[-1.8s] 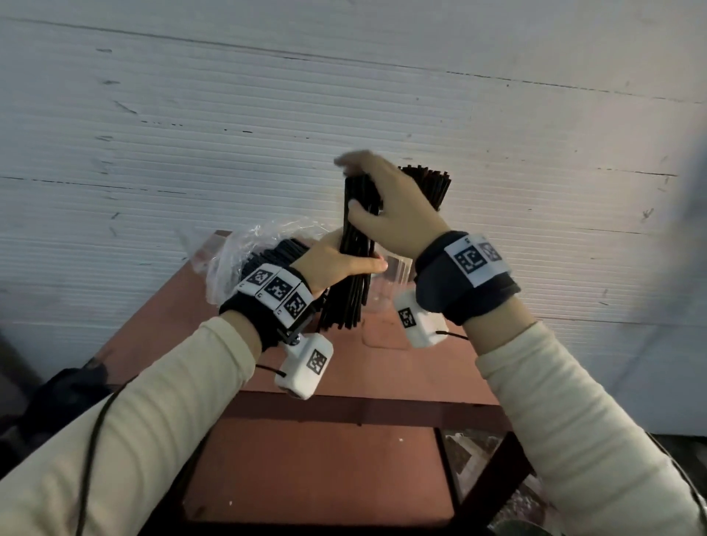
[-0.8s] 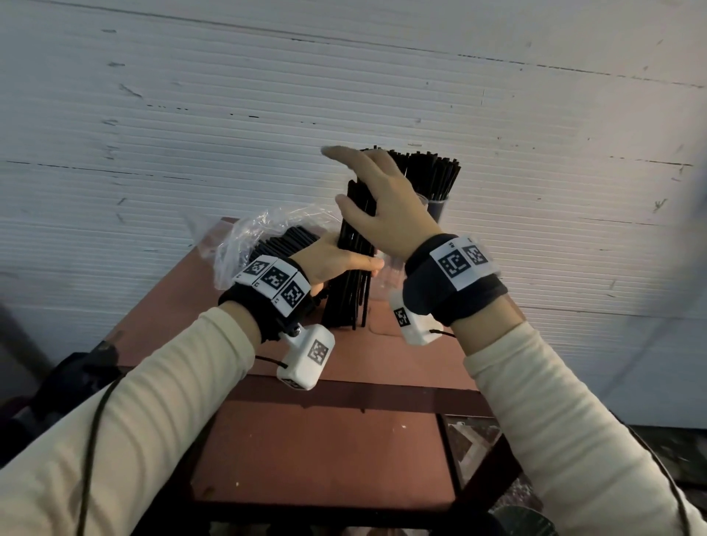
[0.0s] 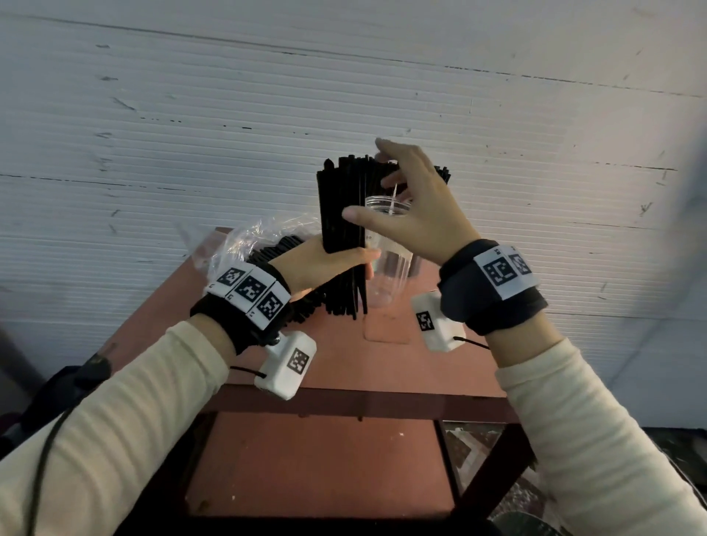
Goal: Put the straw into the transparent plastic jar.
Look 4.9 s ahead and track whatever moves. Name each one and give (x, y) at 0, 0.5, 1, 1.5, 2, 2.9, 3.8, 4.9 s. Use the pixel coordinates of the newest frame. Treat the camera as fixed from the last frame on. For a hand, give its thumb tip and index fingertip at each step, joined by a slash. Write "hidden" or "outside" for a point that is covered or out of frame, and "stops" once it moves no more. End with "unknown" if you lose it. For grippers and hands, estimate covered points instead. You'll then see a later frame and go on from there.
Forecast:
bundle of black straws: (344, 240) (403, 187) (450, 107) (421, 153) (388, 231) stops
single black straw: hidden hidden (386, 242) (369, 247) (379, 236) (405, 178) (392, 211) hidden
left hand: (381, 252)/(373, 273) (416, 232)/(404, 209) (429, 213)/(378, 153) (404, 238)/(374, 193) (412, 240)/(379, 200) (404, 240)/(375, 197) (406, 242)/(372, 195) (251, 236)/(278, 218)
right hand: (347, 207)/(375, 141) (374, 185)/(388, 185) (431, 94)/(440, 112) (400, 149)/(423, 153) (386, 184)/(403, 180) (449, 122)/(448, 119) (395, 169)/(390, 170) (274, 289)/(263, 265)

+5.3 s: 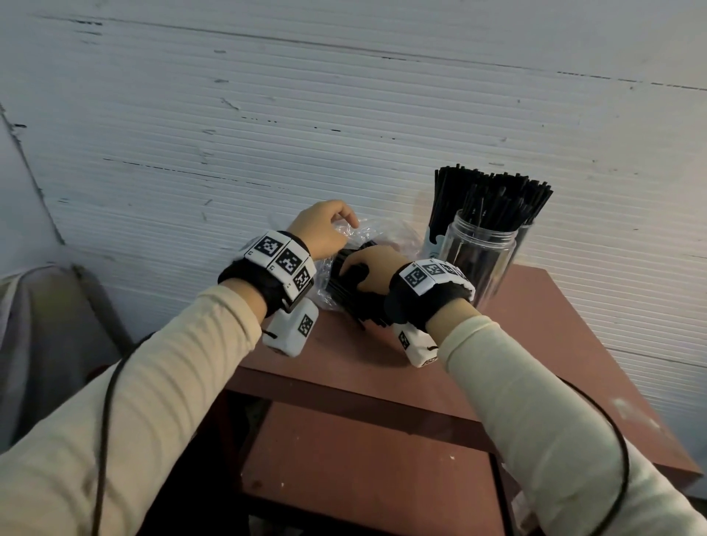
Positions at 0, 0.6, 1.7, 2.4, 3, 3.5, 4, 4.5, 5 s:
bundle of black straws: (356, 283) (378, 271) (449, 244) (429, 274) (456, 252) (556, 135) (496, 197) (471, 243) (472, 251)
left hand: (337, 237)/(356, 226) (343, 244)/(356, 218) (486, 261)/(476, 257) (469, 291)/(459, 298) (483, 292)/(488, 290) (503, 263)/(460, 194) (491, 260)/(465, 210) (489, 260)/(464, 210) (495, 259)/(468, 214)
right hand: (362, 281)/(342, 272) (395, 280)/(365, 269) (472, 164)/(454, 140) (420, 228)/(416, 210) (431, 255)/(452, 253) (538, 121)/(550, 136) (477, 177)/(500, 185) (468, 178)/(496, 122) (462, 193)/(459, 174)

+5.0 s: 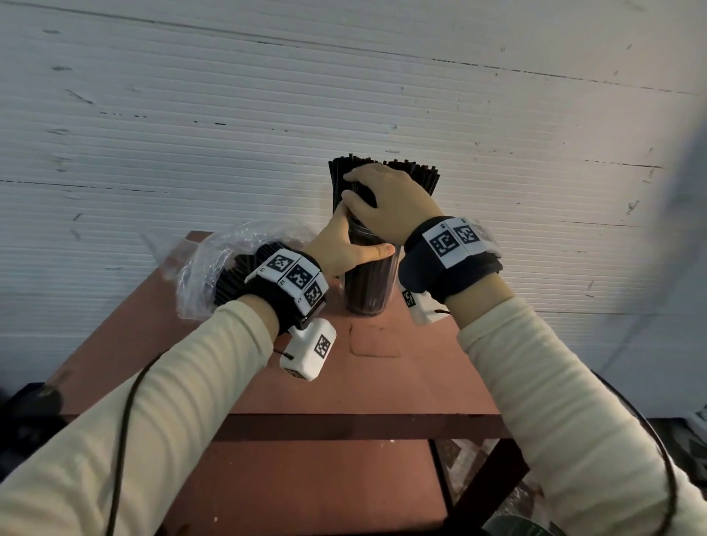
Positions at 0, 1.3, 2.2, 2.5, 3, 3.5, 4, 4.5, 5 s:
bundle of black straws: hidden (265, 290) (270, 268) (278, 265) (317, 260) (336, 202) (328, 262) (318, 269) (313, 262)
left hand: (391, 247)/(363, 203) (220, 258)/(252, 234) (220, 256)/(246, 237) (225, 260)/(248, 233) (314, 295)/(319, 251) (368, 219)/(359, 232) (362, 286)/(353, 275) (353, 283)/(347, 272) (345, 263)/(333, 288)
right hand: (347, 184)/(345, 164) (271, 309)/(248, 293) (266, 276)/(258, 275) (277, 272)/(262, 274) (325, 274)/(303, 274) (330, 128)/(328, 82) (300, 206)/(295, 197) (283, 216)/(300, 210) (287, 221)/(291, 180)

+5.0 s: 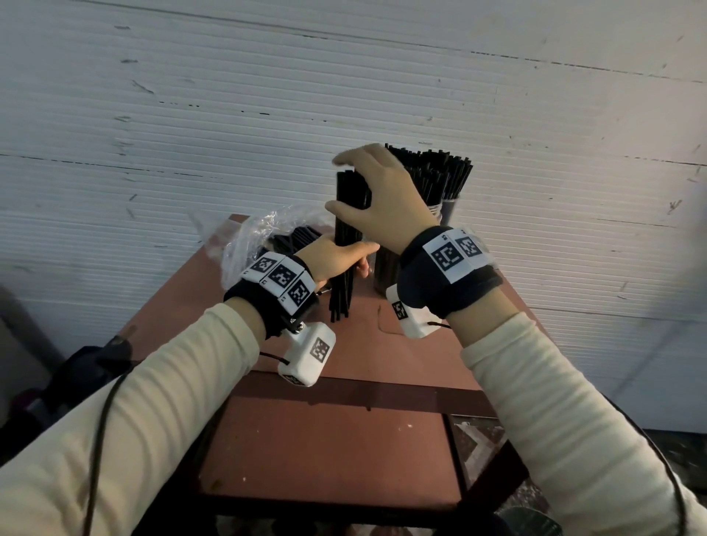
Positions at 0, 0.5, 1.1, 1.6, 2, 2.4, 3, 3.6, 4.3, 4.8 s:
bundle of black straws: (348, 243) (372, 225) (453, 109) (408, 182) (401, 221) (401, 221) hidden hidden hidden hidden
left hand: (379, 245)/(367, 267) (408, 255)/(398, 259) (412, 237)/(393, 187) (409, 235)/(394, 188) (411, 235)/(393, 188) (412, 235)/(391, 189) (345, 205)/(353, 182) (255, 239)/(293, 220) (263, 228)/(296, 207) (256, 221)/(290, 199)
right hand: (330, 202)/(335, 164) (346, 209)/(360, 210) (439, 78)/(456, 96) (384, 156)/(405, 168) (391, 151)/(399, 100) (402, 158)/(391, 120) (369, 164)/(366, 159) (298, 264)/(302, 241) (301, 270)/(288, 260) (308, 254)/(293, 251)

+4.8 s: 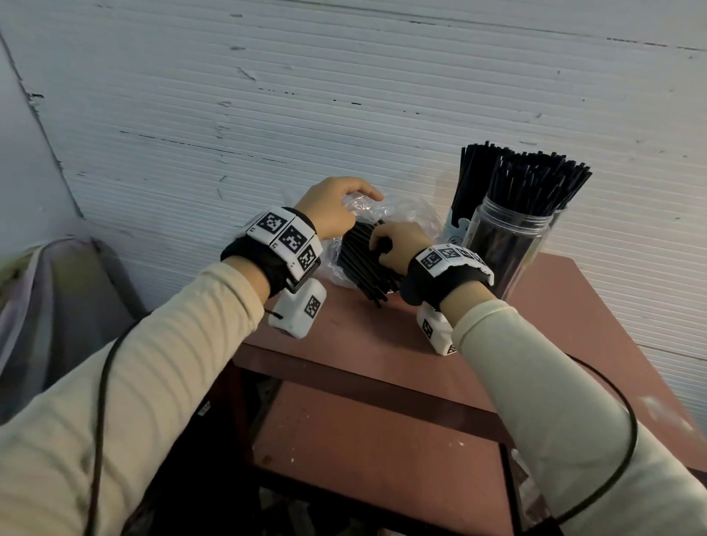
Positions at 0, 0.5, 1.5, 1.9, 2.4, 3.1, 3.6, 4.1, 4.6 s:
bundle of black straws: (379, 249) (399, 239) (486, 226) (461, 257) (453, 246) (554, 149) (608, 102) (527, 194) (509, 225)
left hand: (344, 214)/(381, 194) (353, 230)/(378, 204) (526, 240)/(512, 239) (510, 261)/(497, 243) (486, 267)/(470, 290) (531, 231)/(495, 168) (520, 244)/(502, 192) stops
right hand: (387, 252)/(372, 248) (410, 249)/(390, 243) (494, 153)/(492, 123) (446, 201)/(443, 172) (441, 209)/(469, 149) (525, 130)/(533, 145) (590, 76)/(603, 81) (504, 160)/(524, 148) (510, 164)/(508, 132)

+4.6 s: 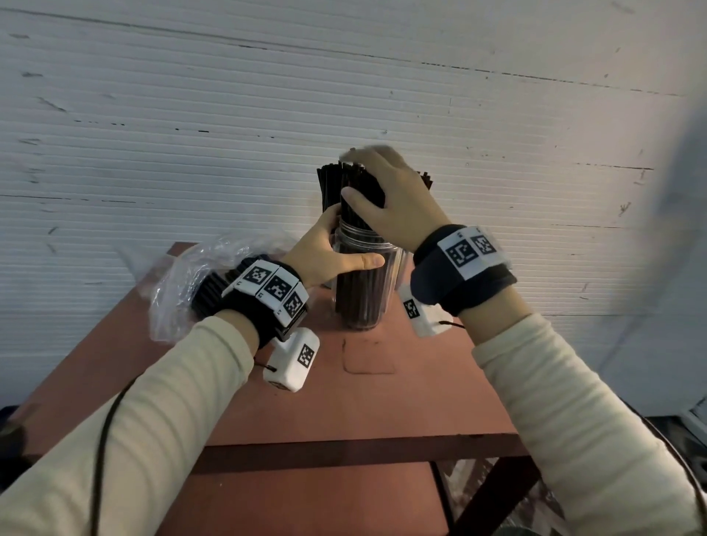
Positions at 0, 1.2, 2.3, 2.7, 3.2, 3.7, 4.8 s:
bundle of black straws: hidden (242, 304) (225, 310) (230, 295) (242, 294) (327, 271) (318, 294)
left hand: (378, 258)/(354, 209) (228, 228)/(245, 209) (191, 280)/(218, 251) (186, 278)/(214, 248) (196, 275)/(220, 241) (324, 278)/(321, 261) (357, 309)/(355, 306)
right hand: (349, 185)/(342, 153) (272, 244)/(274, 250) (229, 326)/(210, 309) (229, 305)/(224, 298) (274, 311)/(245, 308) (325, 296)/(297, 273) (291, 233)/(291, 232)

